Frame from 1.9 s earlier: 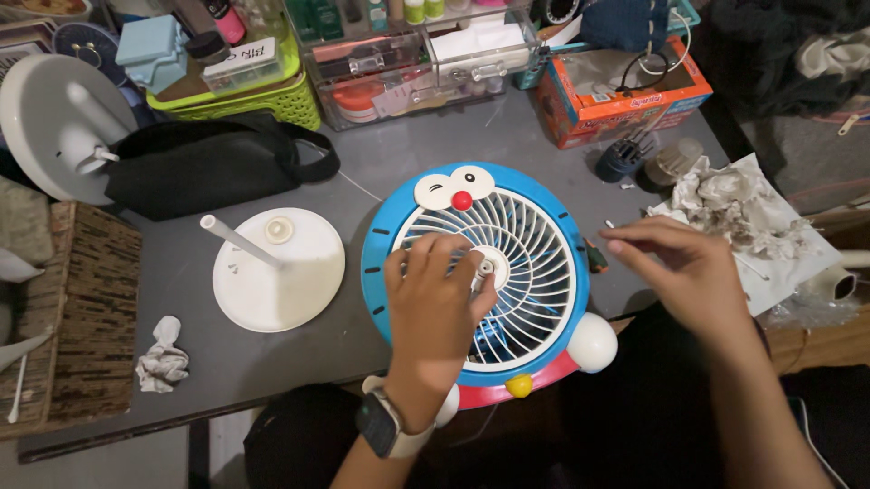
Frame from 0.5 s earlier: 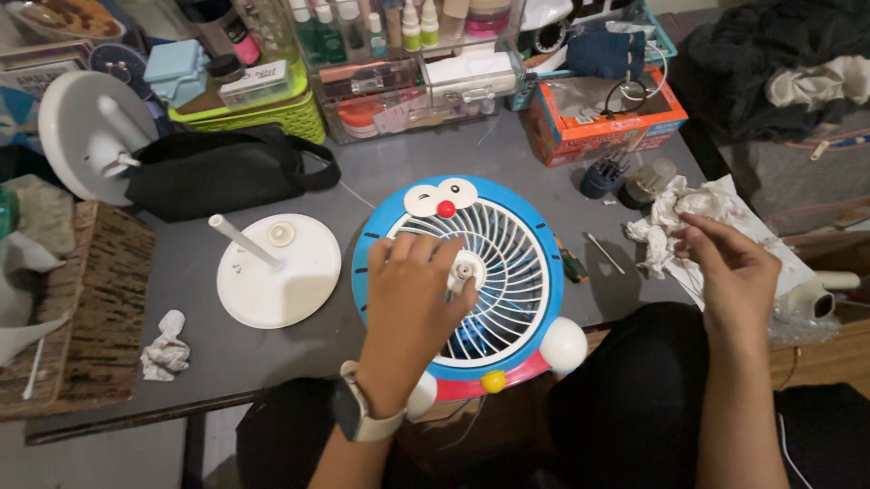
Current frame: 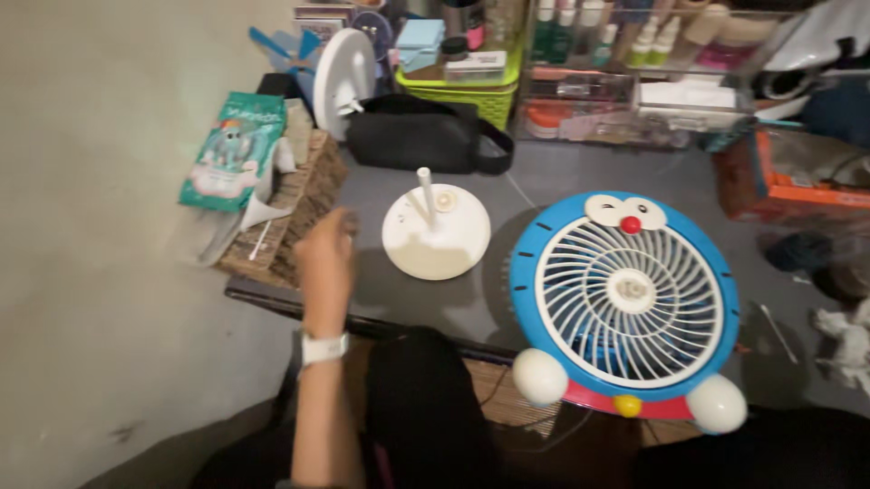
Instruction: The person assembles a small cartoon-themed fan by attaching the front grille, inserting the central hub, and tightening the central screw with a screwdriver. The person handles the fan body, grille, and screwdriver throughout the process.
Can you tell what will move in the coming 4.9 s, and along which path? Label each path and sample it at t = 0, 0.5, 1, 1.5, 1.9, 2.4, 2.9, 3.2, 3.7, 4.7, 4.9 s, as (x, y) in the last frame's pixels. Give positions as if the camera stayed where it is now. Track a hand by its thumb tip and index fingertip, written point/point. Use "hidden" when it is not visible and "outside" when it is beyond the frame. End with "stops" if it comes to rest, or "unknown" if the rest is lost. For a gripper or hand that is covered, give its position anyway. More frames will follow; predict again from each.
round white hub cap: (446, 201) (446, 201) (436, 204) (386, 160) (573, 263) (645, 259) (725, 262) (735, 274) (725, 292) (741, 270) (741, 270)
small white plastic ring: hidden hidden hidden hidden hidden hidden (557, 259) (561, 253) (593, 258) hidden hidden
left hand: (352, 227)/(357, 210) (445, 200)/(449, 180) (438, 220)/(444, 192) (400, 175)/(386, 150) (577, 286)/(573, 235) (634, 275)/(639, 248) (553, 285)/(561, 244) (556, 268)/(560, 249) (571, 265)/(575, 255) (502, 253)/(497, 248) (502, 257)/(503, 255)

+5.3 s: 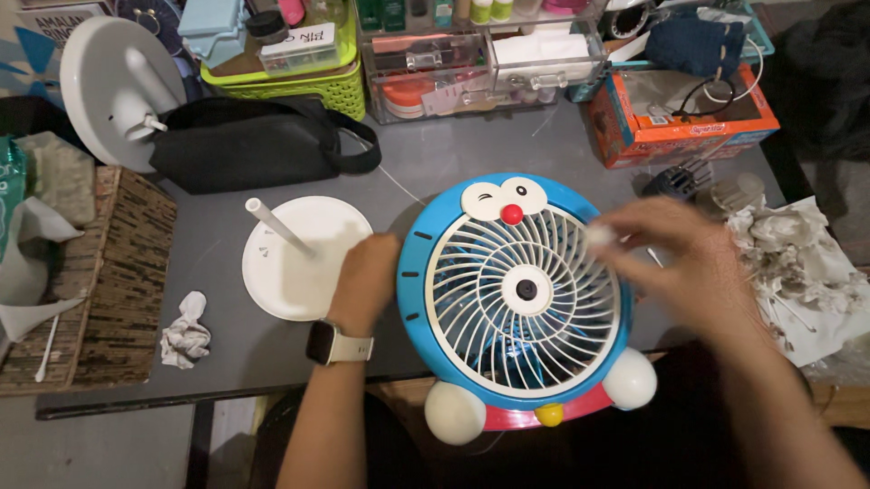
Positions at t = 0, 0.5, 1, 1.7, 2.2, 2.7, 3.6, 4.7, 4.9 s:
white round fan grille: (525, 295) (525, 295) (533, 294) (539, 300) (652, 296) (734, 263) (739, 169) (574, 148) (574, 148)
small whitish hub insert: (598, 236) hidden hidden hidden hidden (645, 254) stops
left hand: (400, 257)/(396, 261) (388, 234)/(387, 221) (467, 293)/(470, 271) (468, 284)/(469, 270) (484, 295)/(490, 266) (533, 327)/(533, 291) (534, 318)/(532, 272) (264, 240)/(264, 239) (263, 239)/(265, 239)
right hand: (605, 258)/(605, 227) (648, 259)/(655, 243) (606, 314)/(601, 284) (616, 335)/(605, 304) (738, 335)/(732, 305) (786, 322)/(789, 318) (746, 212)/(731, 207) (658, 196)/(651, 194) (679, 197)/(676, 191)

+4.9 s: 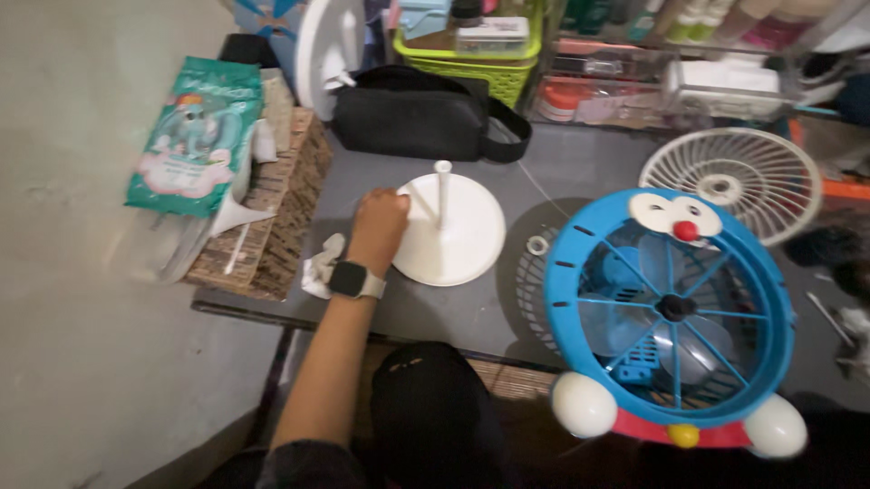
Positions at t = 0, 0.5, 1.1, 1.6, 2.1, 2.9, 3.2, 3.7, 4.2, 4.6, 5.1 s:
left hand: (397, 211)/(398, 211) (589, 296)/(588, 281) (749, 310)/(754, 302) (668, 324)/(688, 308) (666, 321)/(683, 294) (663, 330)/(678, 316) (657, 329)/(669, 319) (653, 330)/(664, 320) (662, 335)/(661, 323) (652, 332)/(657, 322) (648, 332)/(666, 320)
right hand: (840, 269)/(835, 261) outside (775, 329)/(780, 302) (768, 335)/(759, 303) (714, 340)/(715, 291) (711, 349)/(704, 323) (712, 339)/(701, 318) (706, 345)/(699, 319) (700, 342)/(702, 313) (715, 352)/(702, 320) (731, 371)/(706, 323)

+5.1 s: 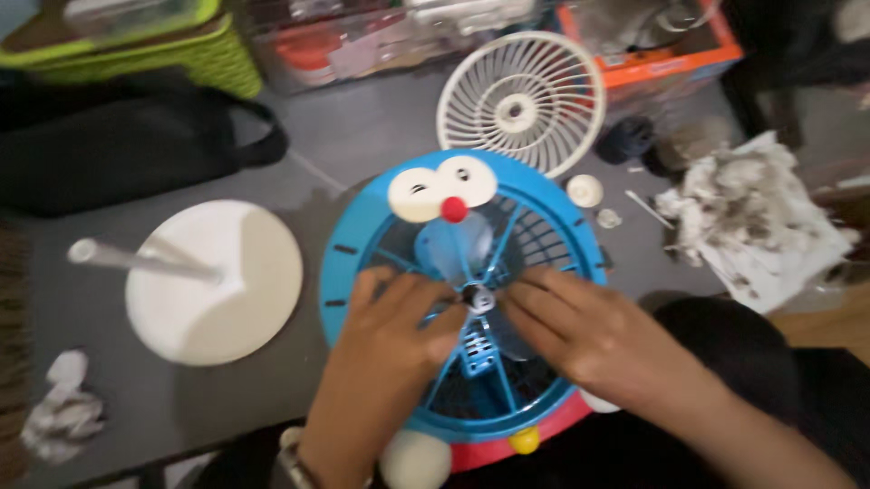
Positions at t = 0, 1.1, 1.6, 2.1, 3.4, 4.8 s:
green and orange screwdriver: hidden (584, 236) (774, 197) (583, 221) (561, 268) (546, 305)
left hand: (446, 334)/(459, 314) (469, 332)/(469, 286) (479, 328)/(471, 295) (475, 328)/(469, 293) (484, 325)/(474, 290) (483, 323)/(477, 289)
right hand: (544, 336)/(503, 295) (582, 251)/(599, 237) (808, 177)/(798, 163) (596, 230)/(589, 187) (518, 291)/(532, 241) (557, 320)/(520, 272)

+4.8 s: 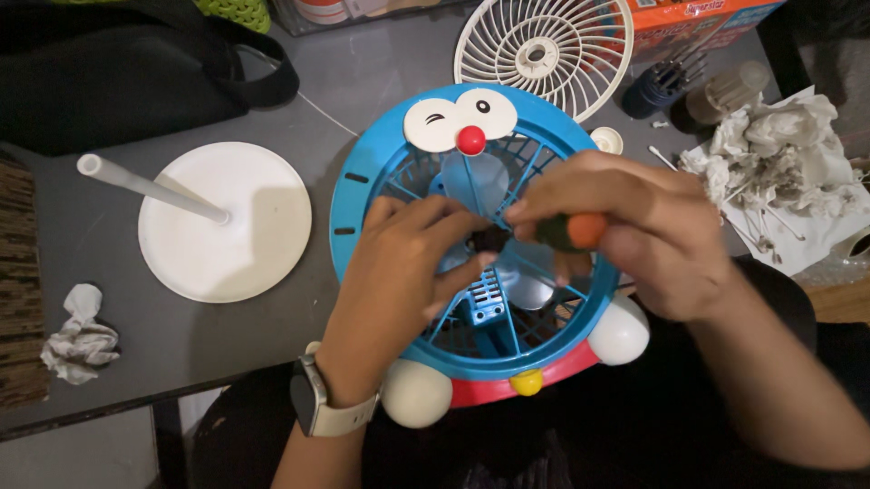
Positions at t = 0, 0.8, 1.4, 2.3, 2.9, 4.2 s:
green and orange screwdriver: (564, 231) (551, 238) (595, 206) (586, 207) (581, 215) (567, 203)
right hand: (575, 243)/(537, 199) (566, 241)/(521, 215) (558, 180)/(626, 162) (535, 205)/(573, 167) (526, 220)/(578, 186) (589, 211)/(538, 194)

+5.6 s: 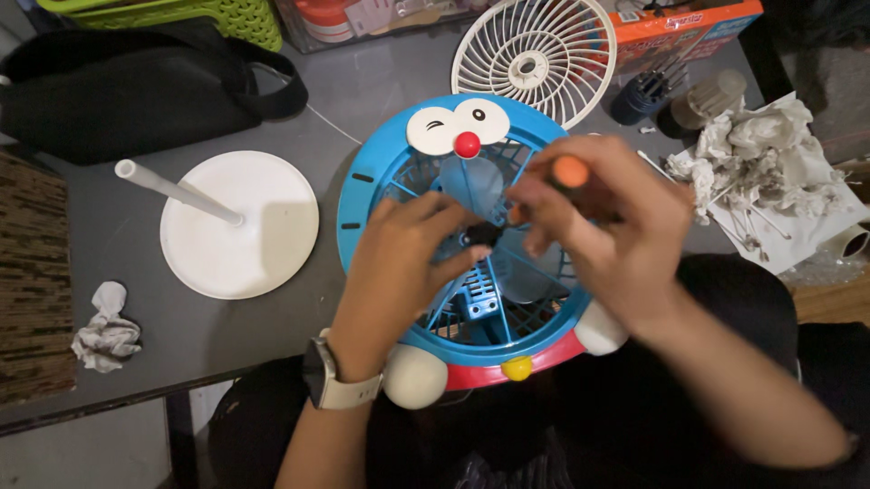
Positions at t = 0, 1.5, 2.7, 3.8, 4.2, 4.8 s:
green and orange screwdriver: (551, 187) (588, 301) (543, 260) (544, 285) (542, 288) (569, 295)
left hand: (486, 257)/(476, 227) (584, 289)/(608, 274) (535, 247)/(541, 211) (550, 262)/(538, 195) (558, 268)/(534, 207) (535, 261)/(548, 237)
right hand: (519, 200)/(523, 172) (611, 307)/(593, 343) (549, 280)/(529, 286) (548, 311)/(538, 302) (543, 311)/(542, 296) (560, 309)/(547, 301)

